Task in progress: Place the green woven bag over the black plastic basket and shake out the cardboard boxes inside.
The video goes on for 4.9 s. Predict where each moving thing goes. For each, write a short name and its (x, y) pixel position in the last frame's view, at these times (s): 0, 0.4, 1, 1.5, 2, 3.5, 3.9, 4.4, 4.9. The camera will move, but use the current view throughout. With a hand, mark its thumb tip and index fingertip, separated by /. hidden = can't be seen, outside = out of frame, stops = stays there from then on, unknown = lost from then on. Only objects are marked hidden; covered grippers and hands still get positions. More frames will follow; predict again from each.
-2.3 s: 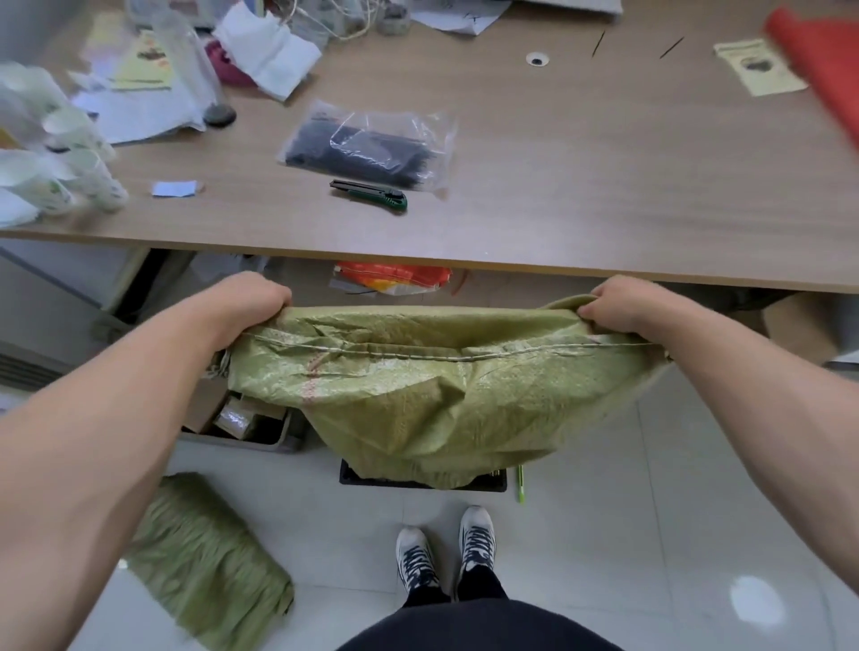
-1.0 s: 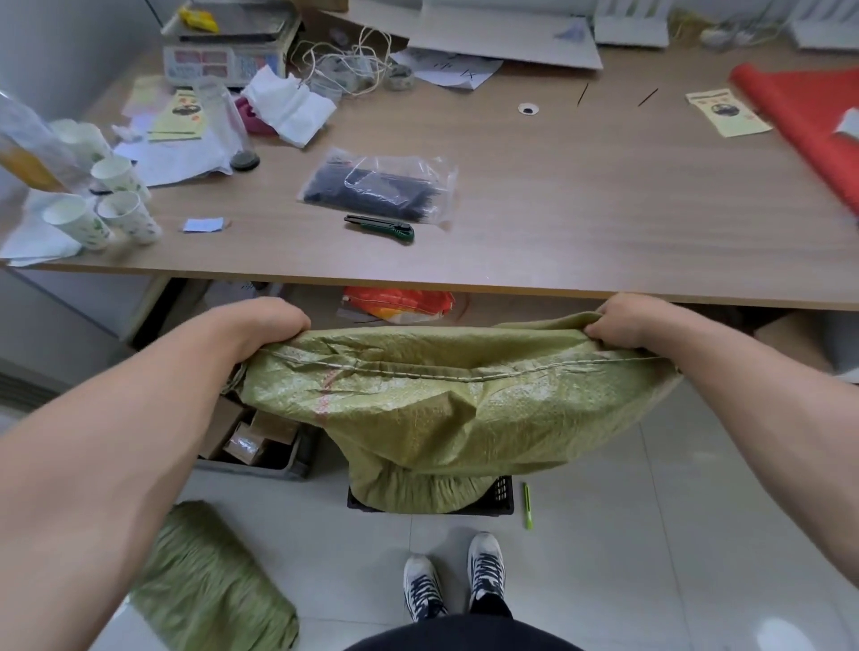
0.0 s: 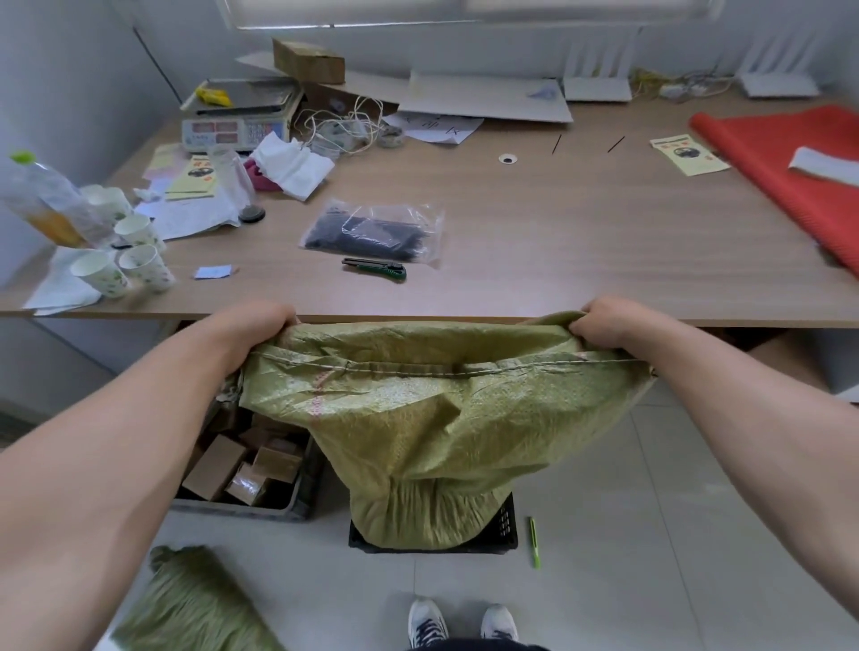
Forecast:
green woven bag: (438, 416) (454, 414) (474, 402) (469, 403) (444, 420) (432, 422) (435, 420) (421, 366) (405, 322)
left hand: (292, 328)/(302, 342) (300, 323)/(305, 331) (303, 300)/(313, 298) (272, 283)/(275, 278) (227, 286)/(230, 282) (304, 188)/(330, 171) (275, 182)/(270, 111) (115, 99)/(108, 75) (5, 52)/outside
right hand: (581, 326)/(582, 335) (600, 318)/(595, 327) (615, 292)/(612, 302) (626, 274)/(617, 283) (626, 290)/(609, 301) (536, 205)/(527, 219) (531, 164)/(534, 168) (623, 168)/(575, 106) (746, 24)/(721, 7)

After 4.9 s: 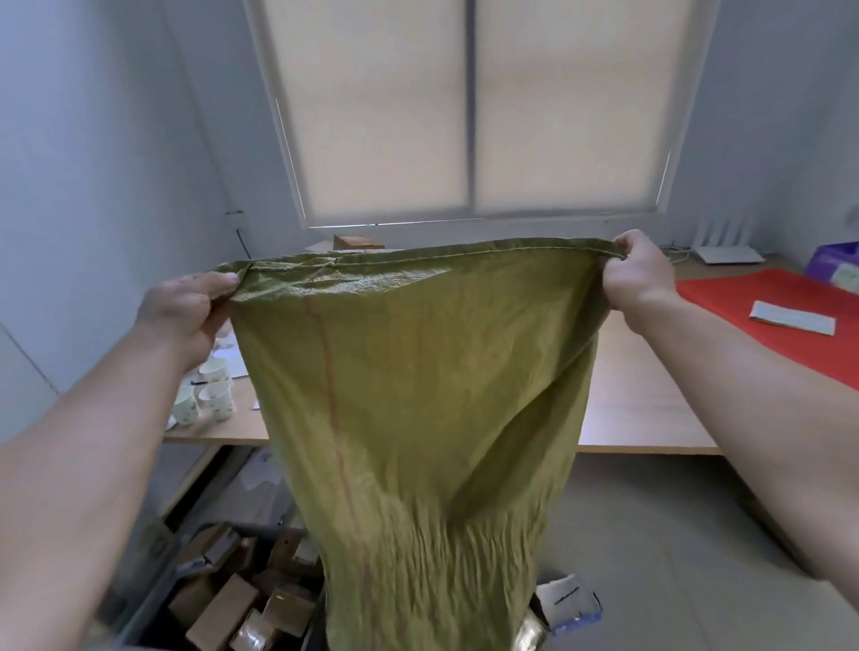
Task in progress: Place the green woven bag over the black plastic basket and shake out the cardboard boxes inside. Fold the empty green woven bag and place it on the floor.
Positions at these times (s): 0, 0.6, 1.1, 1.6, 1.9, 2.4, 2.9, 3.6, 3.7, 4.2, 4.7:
green woven bag: (427, 430) (418, 362) (415, 372) (412, 382) (393, 384) (415, 299) (427, 308) (412, 344) (405, 349) (403, 372) (380, 399)
left hand: (231, 283)/(232, 279) (177, 167)/(207, 160) unknown
right hand: (614, 260)/(601, 250) (626, 177)/(608, 171) unknown

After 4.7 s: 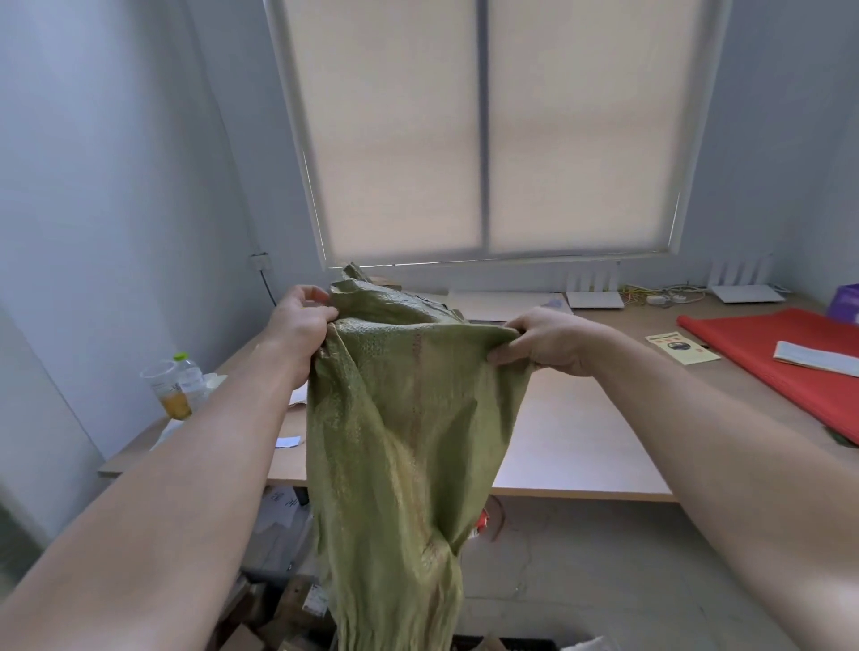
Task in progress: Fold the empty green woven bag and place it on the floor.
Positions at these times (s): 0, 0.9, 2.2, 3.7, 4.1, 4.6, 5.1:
green woven bag: (403, 443) (462, 432) (442, 445) (462, 448) (439, 448) (443, 454) (453, 453)
left hand: (334, 310)/(332, 298) (364, 316)/(373, 319) (346, 333)/(353, 318) (384, 346)/(367, 293) (338, 317)/(346, 313) (348, 302)/(330, 320) (385, 349)/(353, 292)
right hand: (491, 365)/(486, 358) (518, 273)/(551, 267) (525, 353)/(509, 311) (531, 308)/(540, 296) (521, 337)/(543, 270) (517, 322)/(528, 308) (535, 292)/(549, 299)

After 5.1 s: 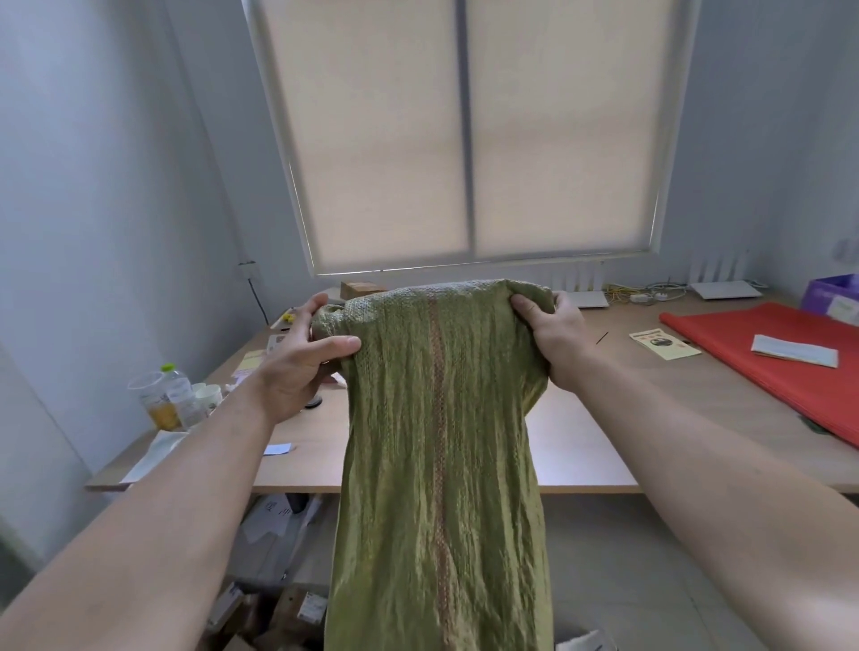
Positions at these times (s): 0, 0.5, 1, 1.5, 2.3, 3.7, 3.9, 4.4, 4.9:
green woven bag: (438, 450) (456, 456) (451, 453) (434, 443) (442, 419) (444, 385) (441, 387) (406, 393) (402, 401)
left hand: (367, 350)/(337, 297) (358, 357)/(350, 318) (327, 332)/(327, 333) (364, 346)/(330, 307) (362, 347)/(332, 312) (355, 358)/(347, 320) (346, 342)/(339, 333) (305, 341)/(313, 350) (308, 396)/(307, 402)
right hand: (512, 292)/(527, 299) (523, 289)/(528, 295) (489, 352)/(493, 295) (507, 309)/(499, 310) (525, 292)/(522, 295) (503, 321)/(510, 323) (515, 316)/(510, 325) (475, 382)/(487, 299) (474, 401)/(488, 350)

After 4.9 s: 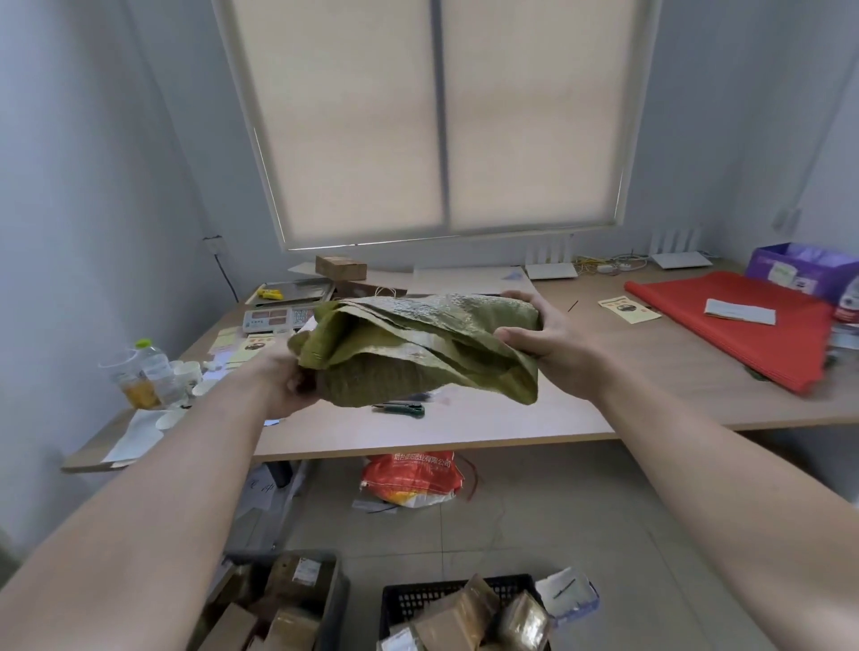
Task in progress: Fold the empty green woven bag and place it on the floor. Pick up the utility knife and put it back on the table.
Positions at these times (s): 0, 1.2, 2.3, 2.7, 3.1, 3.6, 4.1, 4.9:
green woven bag: (419, 349) (564, 398) outside outside outside outside outside outside
left hand: (325, 350)/(327, 353) (496, 418)/(470, 381) outside outside outside outside outside outside
right hand: (491, 343)/(495, 302) (626, 393)/(633, 359) outside outside outside outside outside outside

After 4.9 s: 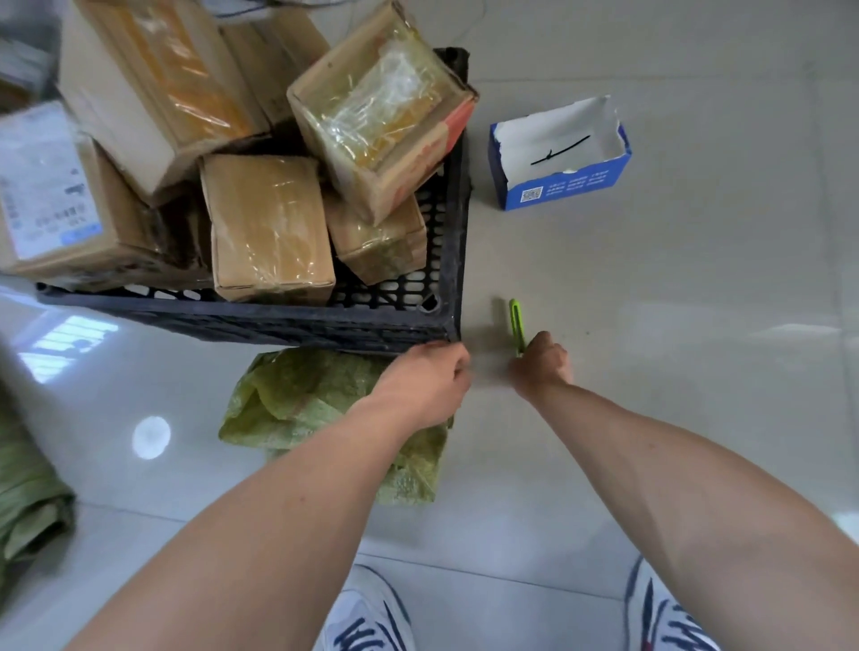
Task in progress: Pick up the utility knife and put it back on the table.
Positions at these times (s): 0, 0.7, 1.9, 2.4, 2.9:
lime green utility knife: (517, 330) (842, 177) hidden hidden hidden

